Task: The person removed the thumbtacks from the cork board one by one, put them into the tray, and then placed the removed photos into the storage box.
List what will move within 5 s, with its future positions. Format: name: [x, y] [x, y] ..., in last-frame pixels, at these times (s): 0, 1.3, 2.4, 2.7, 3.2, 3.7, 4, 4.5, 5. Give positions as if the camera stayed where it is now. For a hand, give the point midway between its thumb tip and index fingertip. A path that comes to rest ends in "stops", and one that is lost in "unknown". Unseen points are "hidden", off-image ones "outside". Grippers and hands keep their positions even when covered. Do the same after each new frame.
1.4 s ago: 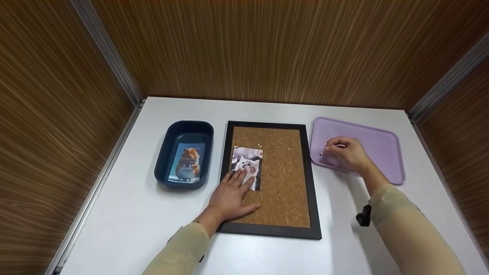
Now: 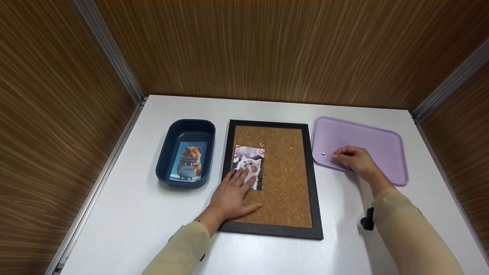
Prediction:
right hand: [339, 154] [338, 151] [336, 138] [326, 134] [308, 131] [291, 135] [282, 140] [273, 143] [269, 146]

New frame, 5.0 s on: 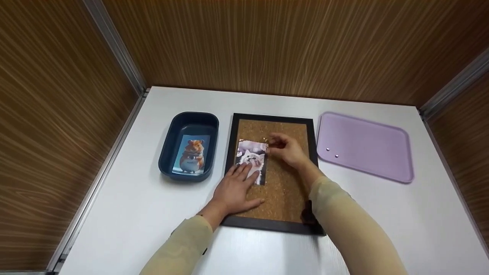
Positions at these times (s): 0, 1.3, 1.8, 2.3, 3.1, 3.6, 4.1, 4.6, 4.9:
right hand: [273, 141] [269, 145] [269, 145] [270, 142] [269, 141] [267, 146] [267, 150] stops

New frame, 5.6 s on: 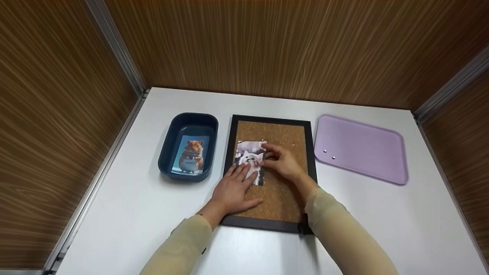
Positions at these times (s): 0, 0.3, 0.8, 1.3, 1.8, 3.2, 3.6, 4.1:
white kitten photo: [249, 163] [250, 163] [250, 163] [252, 162] [252, 162] [258, 156] [260, 154] hidden
right hand: [267, 153] [266, 152] [265, 153] [266, 152] [266, 151] [273, 145] [277, 144] unknown

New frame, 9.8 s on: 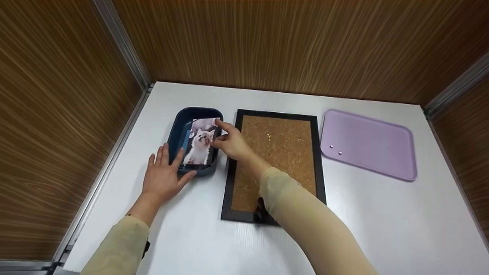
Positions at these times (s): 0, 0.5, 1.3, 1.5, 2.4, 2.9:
right hand: [218, 130] [214, 130] [211, 129] [210, 129] [207, 131] unknown

